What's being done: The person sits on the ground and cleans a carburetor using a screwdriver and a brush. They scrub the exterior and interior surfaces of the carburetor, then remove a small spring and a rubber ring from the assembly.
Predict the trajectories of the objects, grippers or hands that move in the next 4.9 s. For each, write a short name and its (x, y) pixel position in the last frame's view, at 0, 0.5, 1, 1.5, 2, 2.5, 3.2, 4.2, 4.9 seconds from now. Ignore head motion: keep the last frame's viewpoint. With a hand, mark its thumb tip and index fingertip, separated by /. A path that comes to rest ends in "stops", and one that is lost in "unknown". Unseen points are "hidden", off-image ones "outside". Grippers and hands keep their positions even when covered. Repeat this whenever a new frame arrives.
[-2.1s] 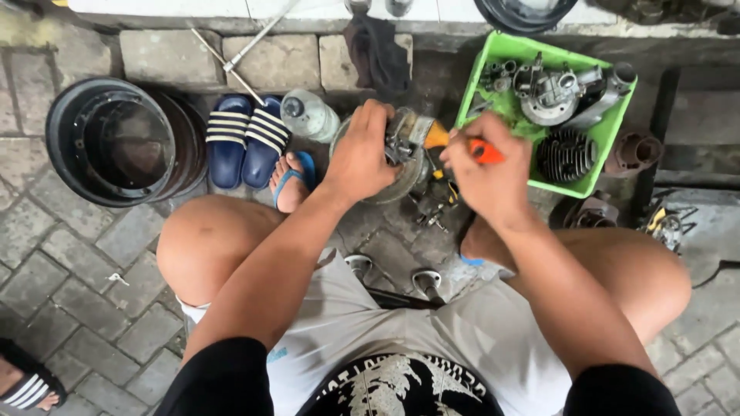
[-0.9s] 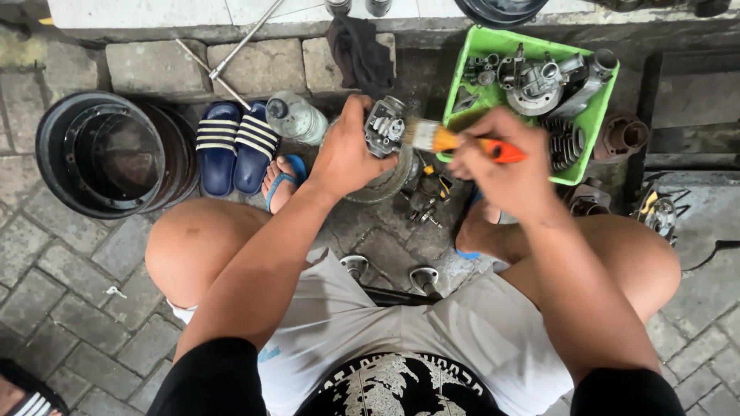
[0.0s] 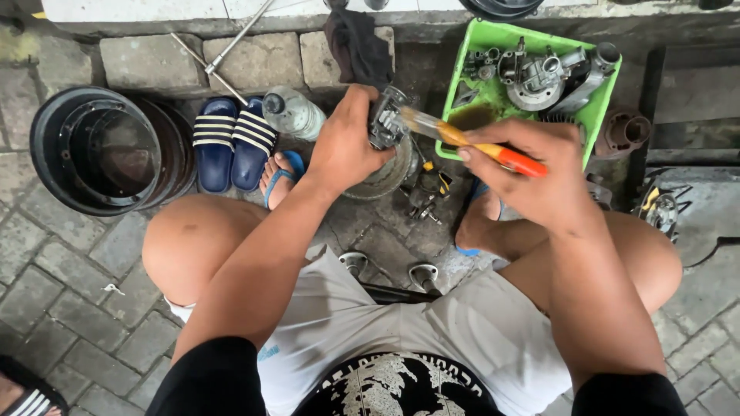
metal carburetor with reddish hose: (387, 118) (394, 114) (394, 121) (394, 120) (400, 134) (406, 129) (404, 145) (394, 145) (391, 128)
orange-handled paintbrush: (468, 141) (430, 162) (461, 142) (470, 123) (463, 122) (486, 131) (468, 128) (450, 145) (464, 144)
left hand: (392, 150)/(375, 100) (386, 141)/(382, 97) (385, 148)/(386, 105) (384, 150)/(387, 104) (382, 127)/(399, 114) (385, 128)/(403, 107) (383, 138)/(417, 100) (383, 161)/(400, 100) (394, 151)/(390, 98)
right hand: (467, 147)/(467, 144) (431, 174)/(429, 170) (459, 148)/(462, 141) (471, 122)/(471, 120) (466, 123)/(465, 120) (485, 125)/(483, 128) (470, 122)/(467, 124) (450, 144)/(447, 145) (462, 142)/(462, 144)

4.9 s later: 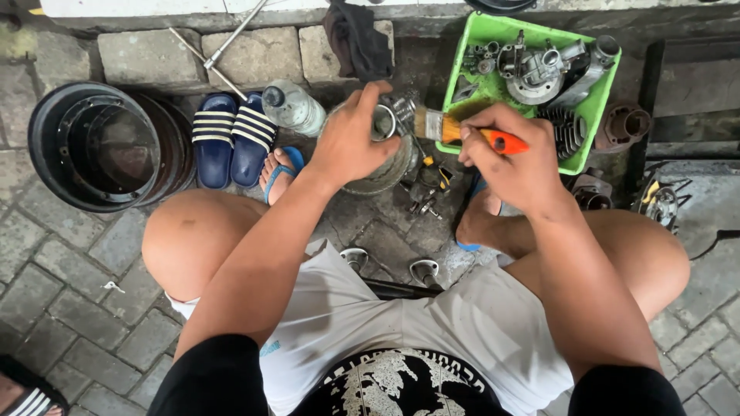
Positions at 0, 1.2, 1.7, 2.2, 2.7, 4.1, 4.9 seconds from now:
metal carburetor with reddish hose: (391, 118) (390, 102) (383, 98) (393, 102) (400, 101) (367, 118) (374, 99)
orange-handled paintbrush: (465, 132) (463, 126) (455, 131) (447, 138) (446, 140) (409, 151) (456, 127)
left hand: (394, 141)/(389, 88) (386, 111)/(382, 103) (374, 102)/(369, 101) (389, 107)/(377, 99) (386, 96)/(382, 99) (361, 110)/(351, 85) (349, 91)/(369, 86)
right hand: (462, 130)/(462, 132) (460, 127)/(460, 127) (461, 135)/(456, 135) (445, 144)/(445, 142) (446, 148)/(443, 140) (397, 155)/(392, 156) (462, 137)/(461, 138)

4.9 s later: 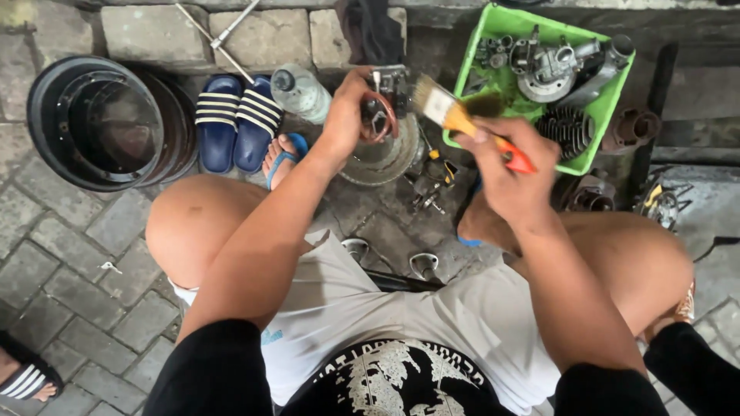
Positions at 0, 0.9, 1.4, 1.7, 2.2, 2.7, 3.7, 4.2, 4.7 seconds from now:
metal carburetor with reddish hose: (387, 92) (390, 89) (389, 86) (385, 83) (388, 86) (391, 97) (402, 98) (402, 93) (405, 99)
orange-handled paintbrush: (472, 125) (442, 155) (445, 152) (442, 152) (451, 152) (452, 148) (488, 139) stops
left hand: (363, 83)/(383, 79) (358, 74)/(374, 110) (359, 80)/(372, 103) (350, 79)/(367, 93) (355, 80)/(370, 101) (364, 78)/(387, 115) (379, 98)/(397, 70) (387, 114)/(386, 60) (401, 123)/(388, 62)
right hand: (477, 135)/(476, 136) (438, 166)/(437, 157) (445, 159)/(445, 153) (442, 162)/(442, 154) (451, 159)/(449, 154) (454, 156)/(451, 150) (493, 141)/(489, 142) (499, 135)/(496, 139) (487, 141)/(489, 140)

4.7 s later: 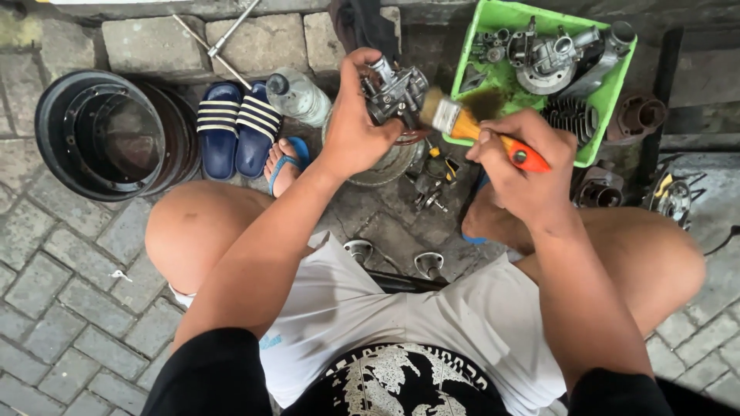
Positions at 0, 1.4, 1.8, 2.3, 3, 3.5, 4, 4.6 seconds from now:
metal carburetor with reddish hose: (397, 95) (406, 100) (412, 98) (417, 98) (417, 105) (415, 107) (416, 111) (422, 114)
orange-handled paintbrush: (480, 133) (468, 146) (454, 149) (457, 149) (492, 131) (497, 122) (466, 144) (465, 155)
left hand: (394, 119)/(377, 58) (408, 136)/(404, 59) (409, 135)/(411, 67) (400, 123)/(417, 69) (414, 140)/(420, 77) (412, 137)/(419, 72) (404, 134)/(425, 77) (391, 133)/(426, 79)
right hand: (479, 133)/(482, 132) (460, 153)/(461, 140) (450, 157)/(447, 149) (447, 154)/(443, 142) (485, 141)/(483, 129) (492, 125)/(488, 119) (457, 162)/(450, 147) (461, 158)/(458, 147)

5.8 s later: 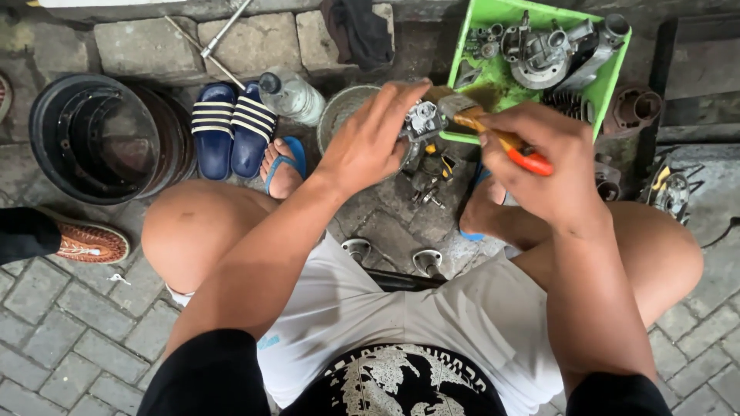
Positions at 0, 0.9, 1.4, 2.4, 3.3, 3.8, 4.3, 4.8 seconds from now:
metal carburetor with reddish hose: (422, 121) (417, 111) (411, 106) (401, 104) (392, 95) stops
orange-handled paintbrush: (488, 132) (493, 120) (510, 126) (491, 127) (480, 131) (465, 156) (449, 152) (444, 153)
left hand: (395, 139)/(425, 88) (393, 132)/(418, 97) (396, 132)/(402, 96) (399, 137)/(389, 103) (389, 122)/(372, 88) stops
right hand: (490, 133)/(484, 126) (497, 126)/(492, 125) (511, 120)/(503, 125) (496, 124)/(494, 130) (483, 129)/(485, 135) (462, 156)/(466, 160) (449, 153)/(455, 158) (446, 154)/(452, 160)

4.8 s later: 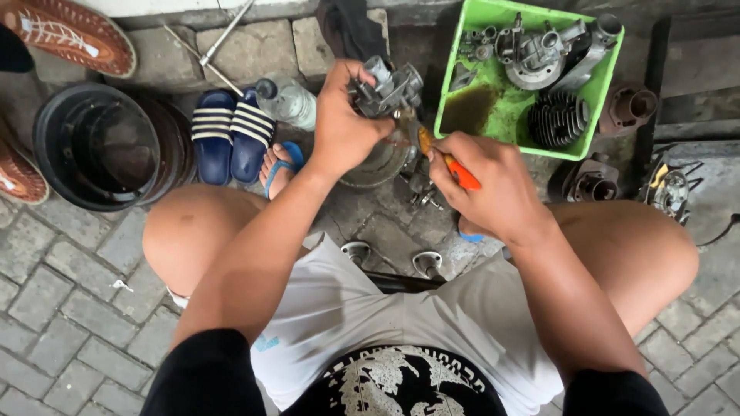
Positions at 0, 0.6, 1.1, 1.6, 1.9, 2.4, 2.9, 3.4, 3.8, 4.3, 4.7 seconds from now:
metal carburetor with reddish hose: (386, 90) (386, 91) (384, 87) (383, 83) (383, 84) (381, 80) (379, 77) stops
orange-handled paintbrush: (437, 151) (438, 148) (436, 148) (434, 147) (434, 148) (432, 142) (428, 141) (424, 142) (446, 135) (487, 113) (468, 112)
left hand: (386, 121)/(370, 86) (385, 118)/(369, 84) (383, 115)/(365, 81) (382, 113)/(361, 80) (382, 113)/(362, 79) (381, 114)/(362, 81) (379, 110)/(358, 77) (379, 108)/(360, 76) (376, 106)/(352, 72) (374, 108)/(345, 74) (375, 109)/(347, 75)
right hand: (439, 153)/(445, 158) (435, 150)/(440, 153) (432, 149)/(437, 152) (428, 151)/(433, 152) (430, 148)/(433, 147) (430, 148)/(432, 147) (427, 148)/(429, 148) (429, 151)/(431, 149) (454, 145)/(455, 138) (488, 114)/(485, 116) (480, 113)/(478, 115)

